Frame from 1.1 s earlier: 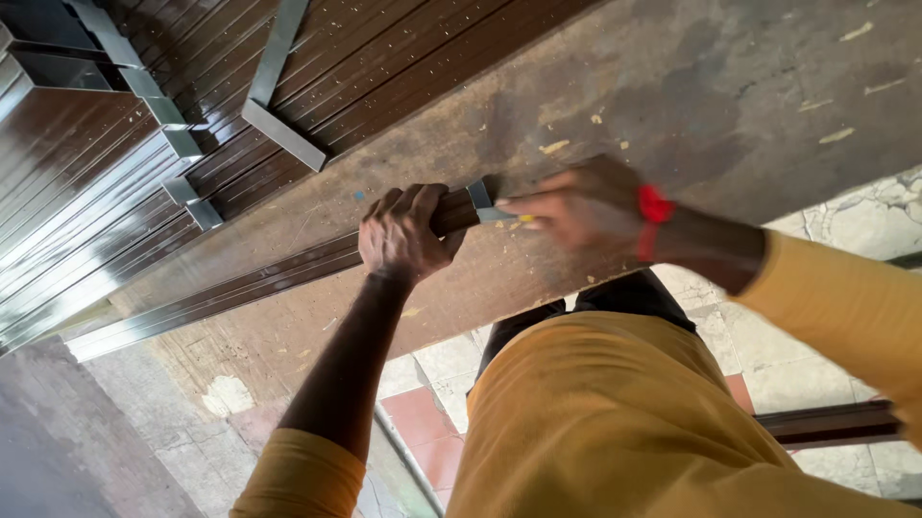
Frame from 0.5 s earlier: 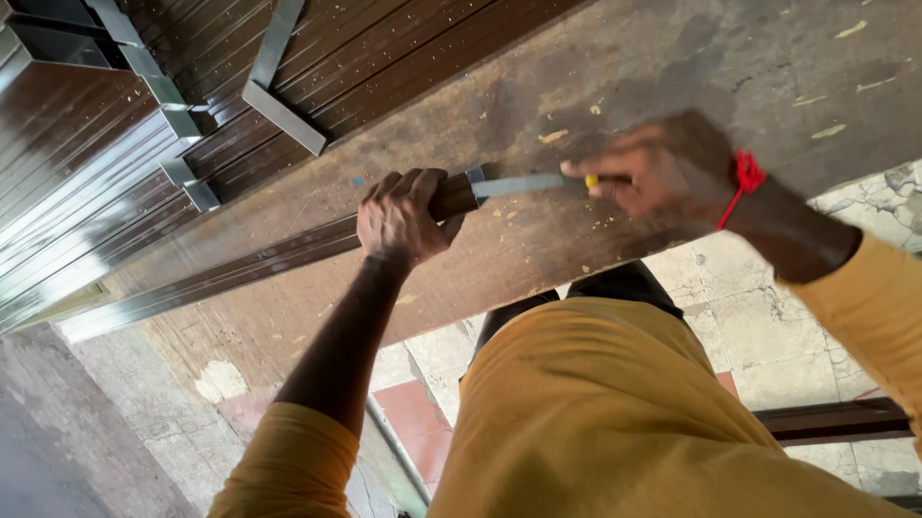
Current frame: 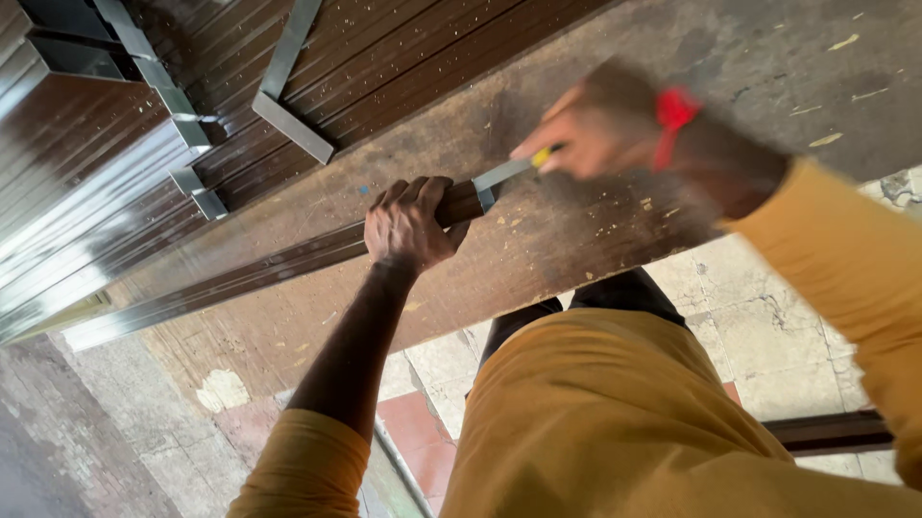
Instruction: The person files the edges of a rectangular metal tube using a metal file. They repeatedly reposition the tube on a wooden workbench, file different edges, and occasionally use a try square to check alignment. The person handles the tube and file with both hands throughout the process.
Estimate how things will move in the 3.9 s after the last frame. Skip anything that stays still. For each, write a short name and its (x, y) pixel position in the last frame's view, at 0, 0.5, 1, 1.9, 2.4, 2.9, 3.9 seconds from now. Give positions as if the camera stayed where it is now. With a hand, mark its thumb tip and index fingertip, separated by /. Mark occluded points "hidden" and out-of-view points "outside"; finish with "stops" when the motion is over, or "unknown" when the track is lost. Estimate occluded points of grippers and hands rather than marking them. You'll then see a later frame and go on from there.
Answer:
long brown rectangular metal tube: (278, 268) (279, 268) (272, 273) (276, 271) (274, 272) (282, 279) (278, 318)
flat metal file with yellow and black handle: (521, 164) (515, 176) (468, 212) (500, 222) (499, 208) (502, 218) (509, 219)
left hand: (458, 211)/(442, 186) (460, 213)/(441, 188) (455, 215)/(441, 183) (472, 215)/(446, 187) (470, 215)/(446, 190) (463, 217)/(449, 189) (455, 245)/(432, 213)
right hand: (548, 159)/(533, 151) (534, 214)/(531, 175) (490, 269)/(485, 228) (506, 256)/(505, 216) (510, 252)/(510, 217) (512, 259)/(511, 218) (516, 261)/(518, 212)

